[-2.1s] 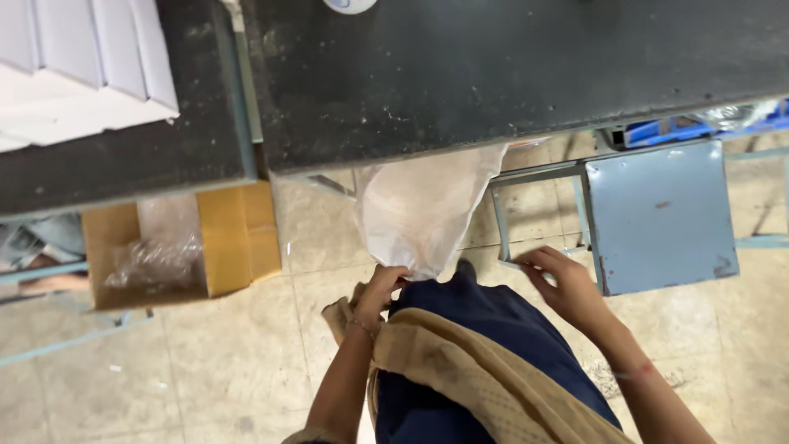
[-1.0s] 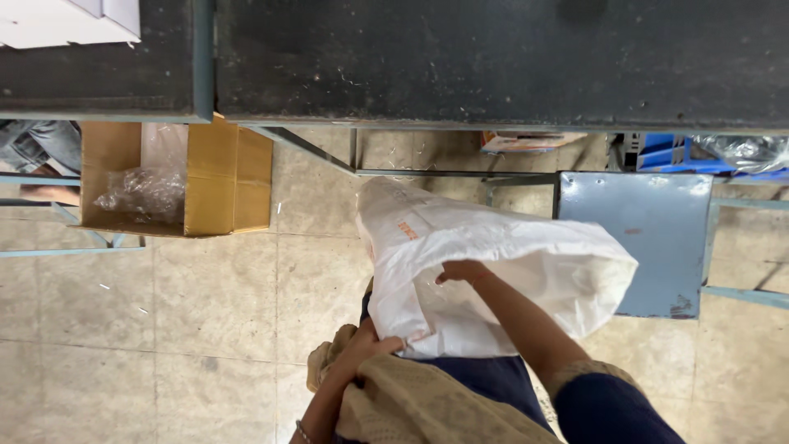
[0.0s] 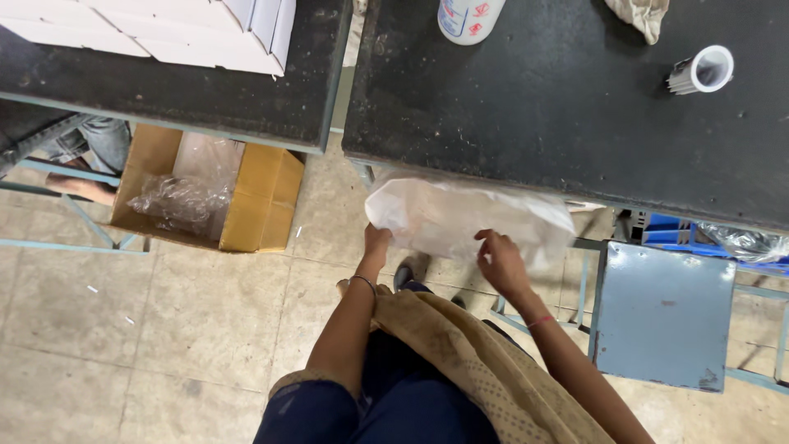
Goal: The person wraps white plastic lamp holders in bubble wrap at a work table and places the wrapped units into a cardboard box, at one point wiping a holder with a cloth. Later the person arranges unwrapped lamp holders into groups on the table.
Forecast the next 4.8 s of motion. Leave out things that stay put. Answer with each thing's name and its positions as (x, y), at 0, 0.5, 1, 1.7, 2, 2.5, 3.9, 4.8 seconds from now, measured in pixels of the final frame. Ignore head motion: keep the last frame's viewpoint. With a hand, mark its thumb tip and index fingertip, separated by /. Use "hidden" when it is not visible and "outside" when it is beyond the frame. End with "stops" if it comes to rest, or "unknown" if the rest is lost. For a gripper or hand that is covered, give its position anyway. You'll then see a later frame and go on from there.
white woven sack: (462, 220) (429, 189) stops
clear plastic wrap bag: hidden (463, 226) (515, 189) (602, 136) (630, 115) (625, 63) (561, 95) (596, 102)
white ribbed lamp holder: (703, 70) (703, 70) (703, 70) (703, 70) (703, 70) (703, 70) (580, 103) (591, 90)
left hand: (397, 222)/(391, 207) (407, 212)/(402, 204) (460, 182)/(457, 175) (550, 102)/(550, 91) (578, 78)/(583, 63) (568, 67)/(539, 42) (515, 109)/(508, 89) (609, 116)/(588, 72)
right hand: (484, 255)/(480, 238) (490, 238)/(490, 233) (545, 222)/(551, 222) (640, 154)/(628, 147) (663, 145)/(642, 92) (632, 120)/(667, 34) (602, 104)/(591, 99) (617, 96)/(589, 97)

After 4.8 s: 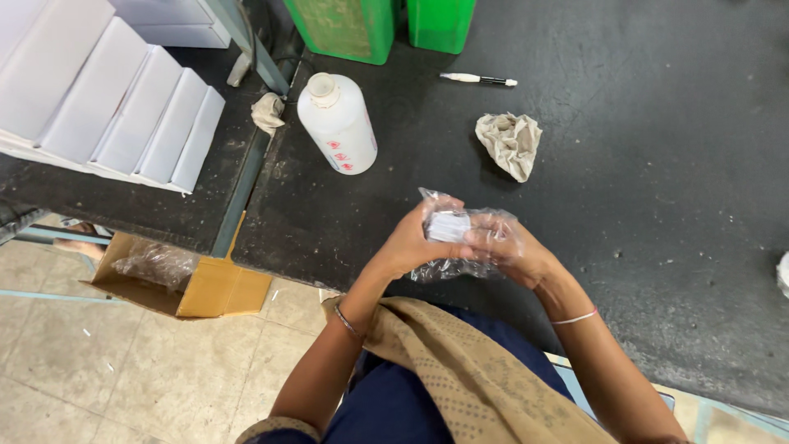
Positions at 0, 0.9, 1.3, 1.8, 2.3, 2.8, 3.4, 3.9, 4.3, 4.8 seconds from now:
clear plastic wrap bag: (459, 237) (454, 238) (452, 243) (443, 290) (427, 379) outside outside outside outside outside
white ribbed lamp holder: (449, 227) (450, 224) (449, 229) (448, 279) (428, 375) outside outside outside outside outside
left hand: (463, 253)/(457, 206) (465, 235)/(459, 207) (455, 238)/(459, 214) (449, 299)/(466, 273) (430, 379)/(450, 372) outside outside outside outside outside
right hand: (471, 235)/(458, 229) (487, 217)/(497, 225) (477, 250)/(473, 232) (465, 309)/(471, 301) (397, 408)/(430, 400) outside outside outside outside outside

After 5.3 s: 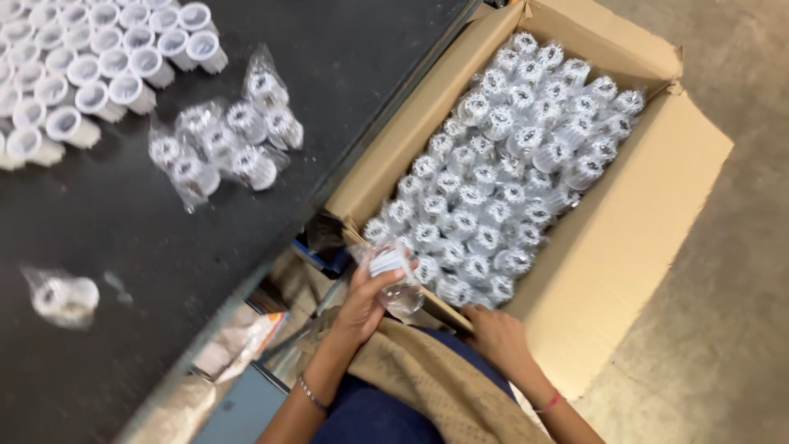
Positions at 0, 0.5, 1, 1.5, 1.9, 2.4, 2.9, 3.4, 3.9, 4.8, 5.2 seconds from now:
clear plastic wrap bag: (391, 274) (326, 220) (220, 182) (248, 184) (260, 184) hidden hidden hidden hidden (264, 199) (292, 196)
white ribbed lamp holder: (388, 265) (327, 219) (220, 184) (248, 184) (260, 184) hidden hidden hidden hidden (264, 199) (292, 196)
wrapped lamp holder: (284, 128) (284, 128) (283, 128) (322, 167) (363, 202) (450, 226) (461, 131) (458, 123) stops
wrapped lamp holder: (253, 166) (253, 166) (253, 166) (253, 166) (253, 166) (294, 172) (294, 169) (298, 169) (297, 159) (489, 144) (486, 137)
left hand: (398, 275)/(395, 246) (336, 242)/(348, 204) (254, 195)/(243, 172) (266, 205)/(241, 146) (281, 196)/(264, 154) (305, 186)/(280, 158) (309, 184)/(280, 158) (309, 189)/(285, 155) (309, 173)/(290, 137) (261, 177)/(262, 184) (261, 163)/(291, 178)
right hand: (469, 335)/(464, 315) (481, 348)/(484, 327) (291, 144)/(276, 113) (322, 179)/(309, 157) (359, 202)/(365, 180) (448, 219)/(455, 210) (456, 144)/(466, 116) (445, 138)/(462, 116) (305, 194)/(296, 152) (474, 154)/(497, 140) (439, 154)/(461, 132)

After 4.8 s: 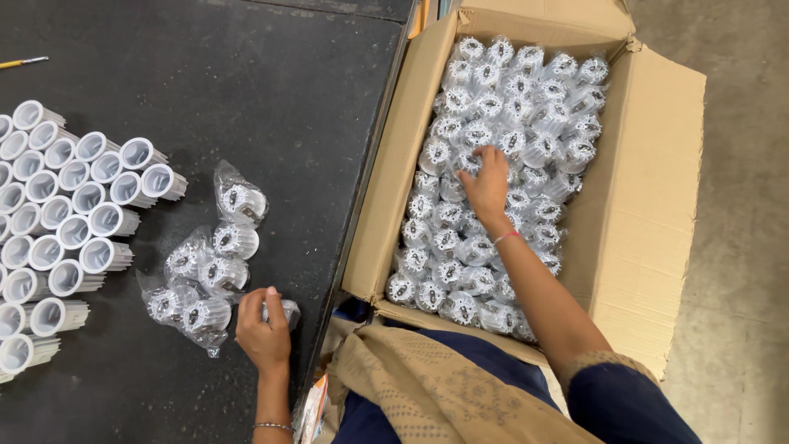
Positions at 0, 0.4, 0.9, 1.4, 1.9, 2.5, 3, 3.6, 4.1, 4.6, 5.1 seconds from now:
clear plastic wrap bag: (282, 313) (307, 296) (440, 216) (501, 167) (508, 163) (506, 167) (503, 170) (503, 170) hidden hidden hidden
white ribbed lamp holder: (282, 313) (307, 296) (440, 216) (501, 167) (508, 163) (506, 167) (503, 170) (503, 170) hidden hidden hidden
wrapped lamp holder: (240, 201) (240, 201) (240, 201) (240, 201) (240, 201) (248, 187) (475, 244) (558, 220) (569, 186) (570, 177) (573, 173)
wrapped lamp holder: (235, 241) (235, 241) (235, 241) (235, 241) (235, 241) hidden hidden (479, 251) (538, 174) (527, 174) hidden
left hand: (270, 291)/(271, 295) (263, 277)/(297, 275) (390, 260)/(398, 242) (324, 279)/(332, 266) (306, 248)/(293, 237) (273, 201)/(229, 183) (472, 271)/(459, 224) (490, 219)/(495, 234) (533, 184)/(548, 158) (526, 183)/(544, 163) (533, 188)/(550, 160)
right hand: (459, 175)/(477, 154) (431, 195)/(445, 168) (436, 235)/(451, 198) (494, 182)/(512, 157) (496, 175)/(521, 156) (489, 206)/(494, 196) (476, 275)/(478, 217) (554, 242)/(567, 206) (568, 202)/(567, 172) (566, 193)/(567, 170) (567, 191)/(565, 174)

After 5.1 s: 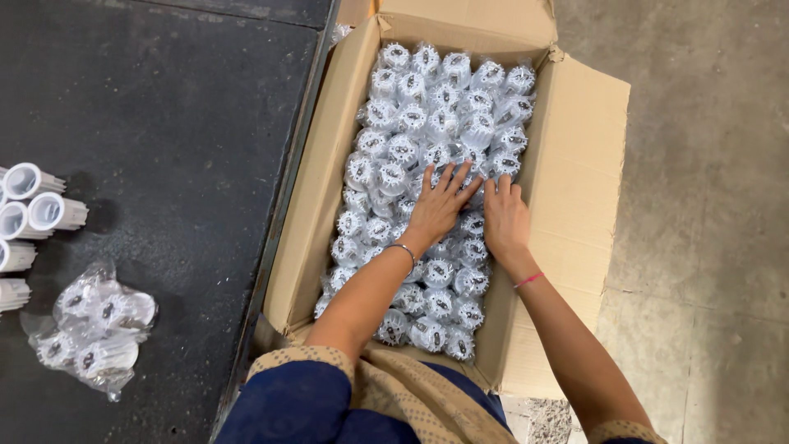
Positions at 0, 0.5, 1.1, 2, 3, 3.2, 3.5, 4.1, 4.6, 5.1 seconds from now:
pair of wrapped lamp holders: (104, 305) (104, 305) (104, 305) (104, 305) (104, 305) (104, 305) (92, 294) (118, 287) (127, 291) (364, 227)
pair of wrapped lamp holders: (83, 354) (83, 354) (83, 354) (83, 354) (88, 337) (96, 334) (85, 337) (99, 340) (97, 337) (96, 325)
left hand: (465, 203)/(479, 175) (450, 217)/(466, 180) (313, 261)/(280, 233) (319, 275)/(294, 250) (163, 312)/(68, 317) (172, 311)/(81, 315) (154, 328)/(80, 322) (138, 338)/(87, 329) (138, 333)/(72, 324) (120, 313)/(49, 320)
right hand: (496, 208)/(493, 190) (487, 212)/(493, 187) (462, 118)/(463, 107) (418, 149)/(433, 111) (398, 110)/(424, 85) (238, 241)/(214, 186) (109, 323)/(56, 289) (88, 297)/(46, 279) (100, 309)/(102, 259) (354, 245)/(365, 205)

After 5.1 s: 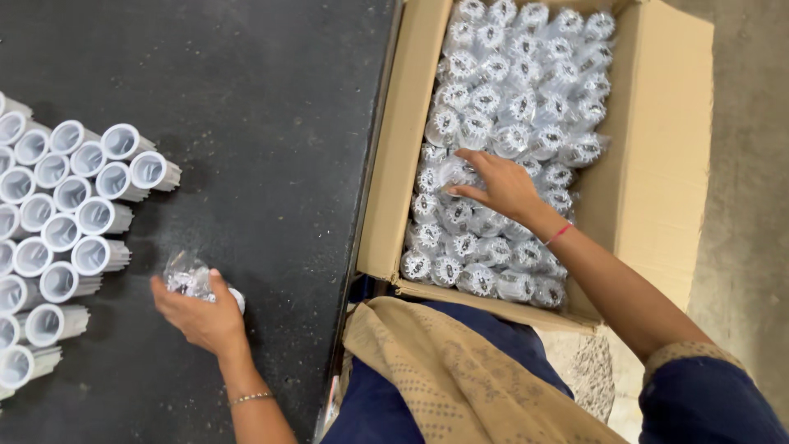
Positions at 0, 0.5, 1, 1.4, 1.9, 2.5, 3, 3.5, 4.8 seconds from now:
pair of wrapped lamp holders: (459, 176) (452, 164) stops
pair of wrapped lamp holders: (200, 284) (202, 285) (198, 284) (198, 284) (543, 188) (511, 169) hidden hidden (510, 166)
wrapped lamp holder: outside outside outside outside outside outside outside outside (567, 190)
left hand: (216, 274)/(155, 280) (216, 278)/(161, 277) (217, 279)/(165, 273) (203, 272)/(161, 267) (517, 206)/(543, 173) (510, 181)/(544, 168) (498, 187)/(513, 150) (168, 427)/outside (408, 225)/(393, 187)
right hand: (450, 194)/(456, 155) (434, 177)/(431, 145) (425, 174)/(426, 135) (549, 145)/(553, 136) (584, 200)/(600, 183) (590, 202)/(598, 188) (596, 199)/(604, 187) (546, 136)/(546, 129) (562, 202)/(579, 168)

